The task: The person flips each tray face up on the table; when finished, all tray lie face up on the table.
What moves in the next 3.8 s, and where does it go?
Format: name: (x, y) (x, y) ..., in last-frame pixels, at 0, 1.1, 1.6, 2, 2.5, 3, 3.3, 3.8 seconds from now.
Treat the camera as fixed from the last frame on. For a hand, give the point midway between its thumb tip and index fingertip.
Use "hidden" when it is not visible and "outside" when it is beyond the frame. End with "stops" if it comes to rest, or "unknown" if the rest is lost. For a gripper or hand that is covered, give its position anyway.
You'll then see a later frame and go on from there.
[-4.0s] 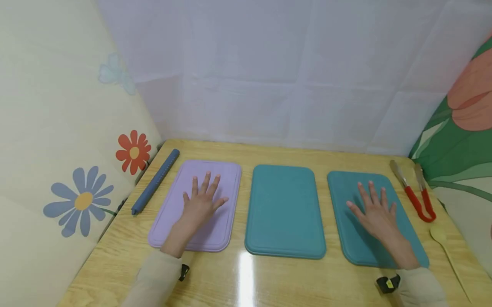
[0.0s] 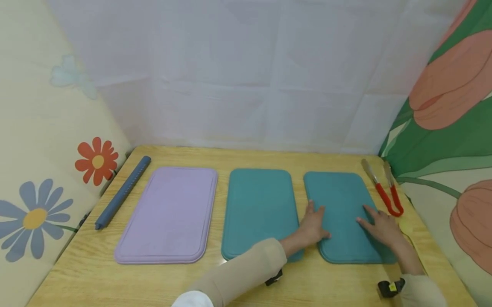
teal plastic tray: (344, 216) (346, 214) (347, 216) (351, 217) (354, 215) (354, 210) (356, 207) (352, 198)
left hand: (309, 219) (311, 221) (310, 222) (309, 222) (312, 221) (327, 242) (332, 244) (337, 237)
right hand: (344, 211) (355, 204) unknown

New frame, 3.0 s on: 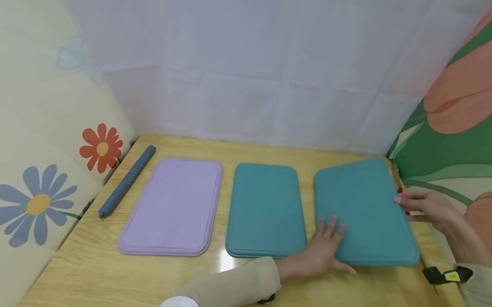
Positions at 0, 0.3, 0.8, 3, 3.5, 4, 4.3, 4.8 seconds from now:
teal plastic tray: (363, 213) (365, 210) (362, 201) (354, 188) (348, 182) (346, 191) (348, 201) (352, 211)
left hand: (332, 243) (337, 245) (343, 239) (362, 216) (349, 195) (335, 182) (328, 183) (317, 192)
right hand: (374, 197) (377, 190) (368, 175) unknown

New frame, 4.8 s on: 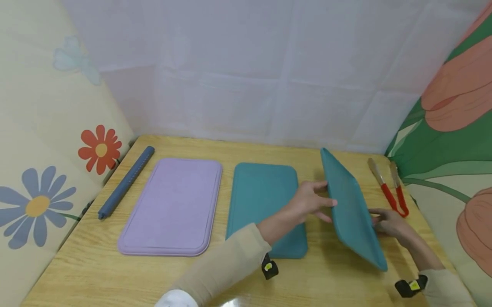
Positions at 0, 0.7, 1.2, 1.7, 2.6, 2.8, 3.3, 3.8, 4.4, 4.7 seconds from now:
teal plastic tray: (351, 209) (354, 216) (356, 218) stops
left hand: (316, 191) (303, 207) (304, 214) (303, 212) (296, 205) (285, 202) (245, 191) (226, 194) (224, 198) (225, 200)
right hand: (354, 217) (367, 214) (370, 213) (370, 214) (357, 202) (346, 202) (323, 197) (290, 194) (280, 200) (279, 199)

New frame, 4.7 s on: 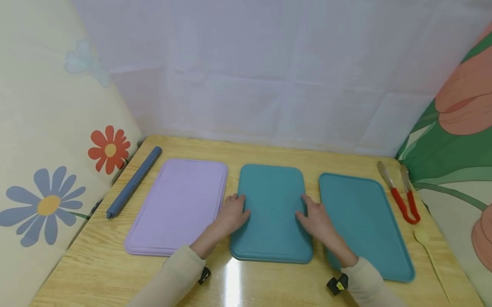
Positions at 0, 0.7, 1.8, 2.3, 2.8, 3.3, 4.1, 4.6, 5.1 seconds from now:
teal plastic tray: (271, 212) (272, 212) (273, 208) (274, 211) (274, 212) (277, 213) (280, 212) (284, 213) (284, 209)
left hand: (230, 201) (232, 202) (232, 203) (232, 203) (232, 205) (239, 225) (252, 249) (257, 249) (258, 248)
right hand: (284, 201) (286, 197) (293, 190) (294, 191) (293, 192) (294, 190) (295, 186) (297, 184) (298, 180)

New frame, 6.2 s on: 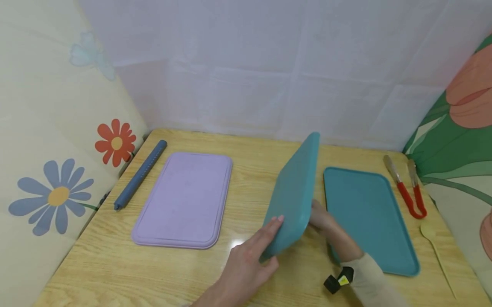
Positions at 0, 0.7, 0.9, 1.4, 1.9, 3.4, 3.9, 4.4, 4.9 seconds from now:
teal plastic tray: (292, 197) (278, 194) (273, 193) (267, 197) (271, 200) (279, 202) stops
left hand: (262, 237) (255, 227) (253, 225) (242, 219) (227, 205) (224, 210) (224, 221) (224, 215) (224, 219)

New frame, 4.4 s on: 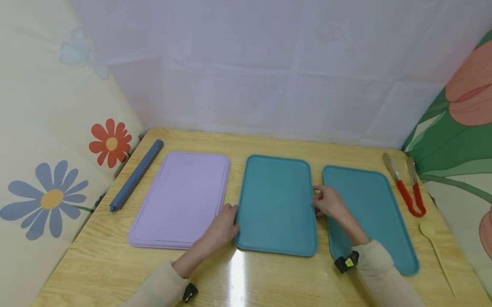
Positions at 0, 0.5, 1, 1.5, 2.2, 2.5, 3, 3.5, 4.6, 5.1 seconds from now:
left hand: (222, 216) (222, 220) (199, 195) (151, 188) stops
right hand: (296, 193) (295, 192) (282, 186) (239, 183) (206, 186) (203, 189) (200, 186) (200, 184) (207, 174) (207, 172)

